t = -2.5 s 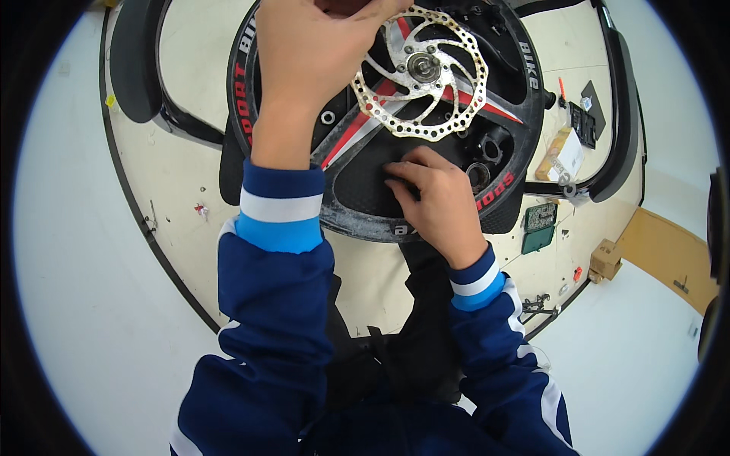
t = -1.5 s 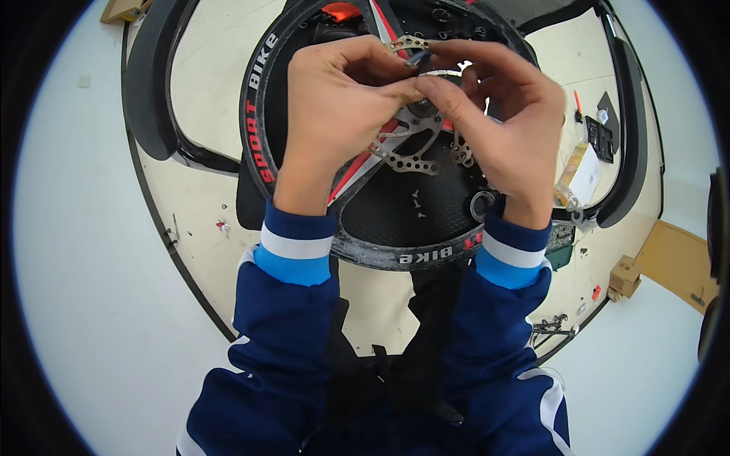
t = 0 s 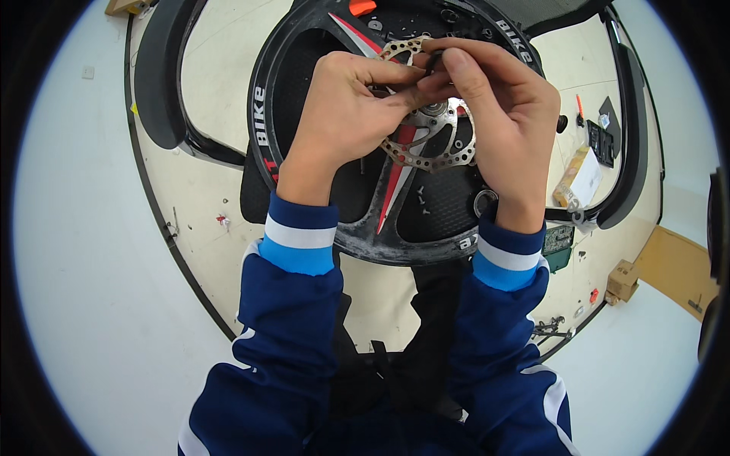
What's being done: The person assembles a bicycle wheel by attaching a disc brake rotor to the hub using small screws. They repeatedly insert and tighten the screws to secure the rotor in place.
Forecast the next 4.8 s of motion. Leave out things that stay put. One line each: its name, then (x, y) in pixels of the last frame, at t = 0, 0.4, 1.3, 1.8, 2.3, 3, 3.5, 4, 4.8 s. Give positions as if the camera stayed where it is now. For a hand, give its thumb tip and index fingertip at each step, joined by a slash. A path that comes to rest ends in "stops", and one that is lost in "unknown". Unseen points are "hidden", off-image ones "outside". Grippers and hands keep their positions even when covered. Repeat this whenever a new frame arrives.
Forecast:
black L-shaped hex key: (435, 63) (440, 72) (450, 62) (450, 66) (445, 66) (456, 72) (444, 61) (538, 86) (484, 51)
left hand: (420, 90)/(424, 78) (424, 99)/(425, 82) (428, 100)/(425, 81) (420, 98)/(421, 75) (417, 104)/(417, 88) (410, 119)/(402, 102) (417, 114)/(398, 105) (426, 225)/(412, 222) (428, 72)/(417, 56)
right hand: (451, 59)/(435, 49) (436, 85)/(435, 49) (428, 82)/(437, 67) (432, 88)/(434, 66) (432, 87)/(433, 67) (439, 87)/(430, 67) (430, 84)/(431, 68) (532, 83)/(527, 67) (468, 54)/(466, 50)

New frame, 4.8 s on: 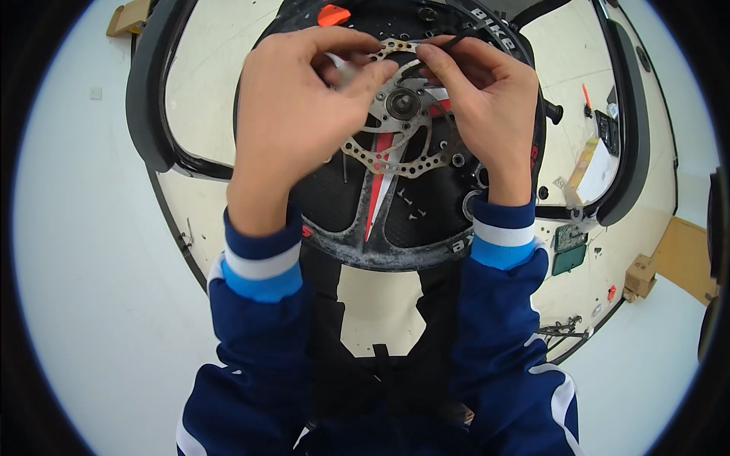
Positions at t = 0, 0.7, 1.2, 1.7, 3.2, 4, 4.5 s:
black L-shaped hex key: (447, 46) (405, 39) (409, 43) (417, 39) (425, 45) (450, 40) (512, 49)
left hand: (388, 77)/(377, 62) (390, 79)/(395, 65) (400, 81)/(403, 63) (393, 73)/(394, 54) (391, 73)/(393, 56) (397, 84)/(402, 61) (375, 70)/(380, 55)
right hand: (429, 51)/(430, 47) (403, 57)/(403, 35) (418, 36)/(412, 14) (406, 55)/(406, 30) (407, 55)/(410, 34) (439, 35)/(432, 23) (498, 37)/(483, 27)

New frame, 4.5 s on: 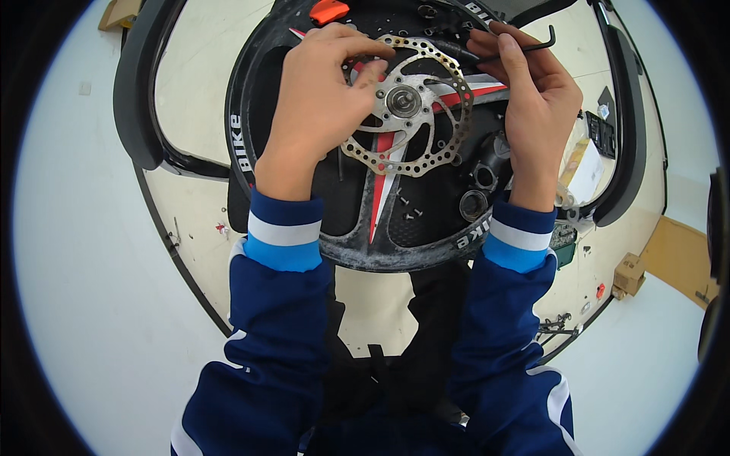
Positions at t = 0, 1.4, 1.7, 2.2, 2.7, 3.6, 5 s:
black three-spoke bicycle wheel: (395, 111) (388, 120) (391, 131) (397, 150) (402, 159) (382, 115) (373, 121)
silver disc brake rotor: (403, 105) (388, 128) (393, 149) (400, 178) (400, 189) (371, 116) (376, 112)
black L-shaped hex key: (519, 50) (466, 112) (471, 133) (478, 185) (475, 212) (561, 122) hidden
left hand: (379, 64)/(384, 50) (336, 98)/(339, 99) (340, 123)/(340, 118) (343, 157)/(330, 157) (337, 161)/(326, 163) (333, 48)/(328, 69) (338, 44)/(332, 65)
right hand: (507, 38)/(491, 27) (453, 112)/(456, 116) (463, 146)/(467, 149) (477, 199)/(484, 197) (482, 223)/(483, 213) (550, 108)/(537, 109) (505, 123)/(505, 120)

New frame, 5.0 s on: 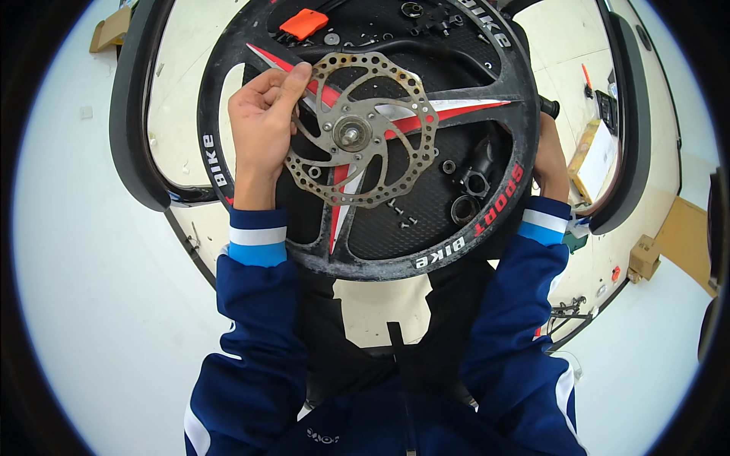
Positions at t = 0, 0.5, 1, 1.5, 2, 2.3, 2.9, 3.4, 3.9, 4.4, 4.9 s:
black three-spoke bicycle wheel: (357, 135) (370, 132) (363, 125) (367, 119) (363, 128) stops
black L-shaped hex key: hidden hidden (421, 184) (497, 137) (339, 97) (320, 92) (323, 100) hidden hidden hidden (329, 102)
left hand: (305, 68)/(305, 89) (319, 74)/(320, 87) (320, 68)/(313, 72) (310, 76)/(303, 74) (321, 108)/(328, 91) (329, 114)/(333, 101) (330, 111)/(335, 97) (319, 107)/(323, 73) (326, 104)/(316, 91) (323, 108)/(327, 85) (323, 126)/(324, 102)
right hand: (500, 118)/(502, 112) (529, 108)/(525, 108) (411, 209)/(414, 200) (504, 93)/(455, 111) (330, 75)/(342, 91) (313, 105)/(320, 97) (339, 100)/(321, 88) (320, 97)/(319, 76) (305, 100)/(319, 80) (321, 95)/(323, 65) (329, 83)/(320, 66)

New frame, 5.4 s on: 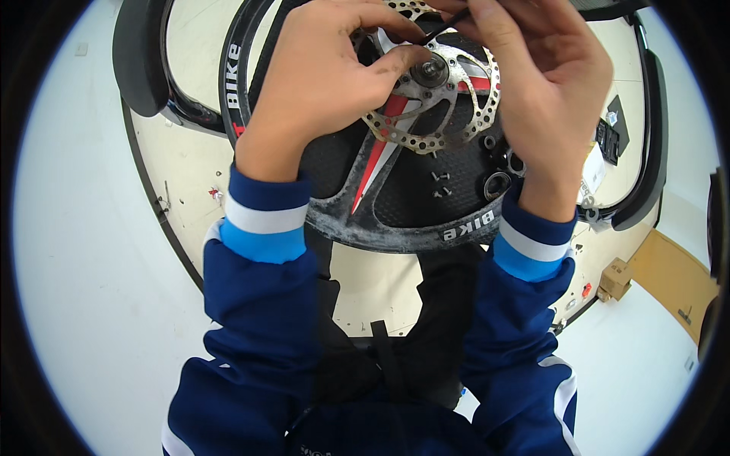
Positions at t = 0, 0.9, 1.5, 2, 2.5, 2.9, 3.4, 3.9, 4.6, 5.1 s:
black three-spoke bicycle wheel: (415, 87) (408, 74) (408, 74) (408, 74) (408, 74) (408, 74) (408, 74) (417, 76) (415, 76) (411, 78)
silver disc brake rotor: (425, 75) (428, 70) (420, 69) (417, 59) (435, 69) (429, 79) (460, 58) (561, 72) (447, 34) (447, 34)
black L-shaped hex key: (453, 21) (513, 78) (493, 93) (501, 85) (517, 100) (504, 106) (546, 88) hidden hidden hidden
left hand: (414, 51)/(419, 32) (390, 93)/(375, 85) (348, 51)/(346, 75) (333, 28)/(335, 53) (358, 45)/(349, 69) (356, 46)/(345, 71) (374, 26)/(369, 50) (426, 78)/(432, 50) (399, 69)/(405, 49) (335, 21)/(338, 41)
right hand: outside (519, 90)/(509, 81) (478, 92)/(479, 105) (493, 83)/(494, 97) (498, 98)/(495, 103) (483, 101)/(484, 106) (542, 81)/(533, 85) (605, 108)/(595, 111) (564, 75)/(542, 49) (559, 101)/(549, 94)

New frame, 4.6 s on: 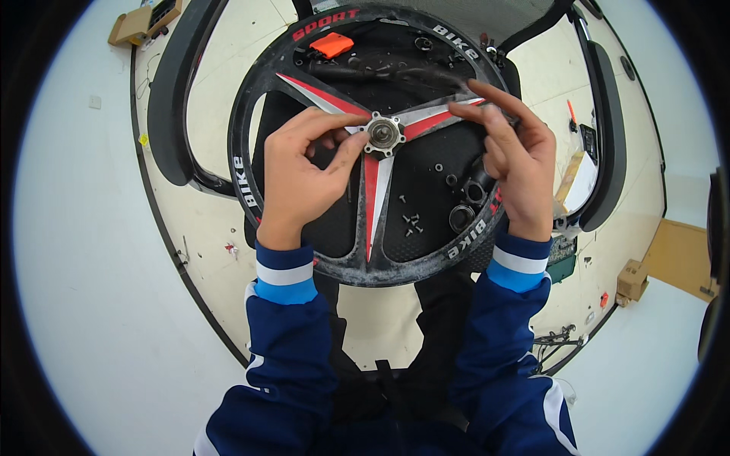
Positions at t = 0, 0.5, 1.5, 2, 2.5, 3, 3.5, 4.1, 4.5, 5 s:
bunch of small screws: (412, 222) (412, 222) (412, 215) (433, 187) (466, 140) (481, 153) (474, 151) (438, 181) (419, 198) (410, 207)
left hand: (358, 138)/(360, 120) (303, 108)/(310, 121) (255, 110)/(320, 128) (275, 102)/(325, 125) (291, 99)/(327, 125) (292, 96)/(332, 121) (287, 97)/(330, 120) (292, 94)/(330, 117) (292, 96)/(330, 115) (306, 95)/(331, 115)
right hand: (490, 108)/(472, 89) (506, 128)/(499, 124) (409, 231)/(404, 200) (422, 193)/(424, 184) (504, 117)/(467, 94) (505, 126)/(493, 127) (497, 125)/(459, 94) (417, 171)/(429, 180) (418, 205)/(412, 192) (424, 158)/(426, 150)

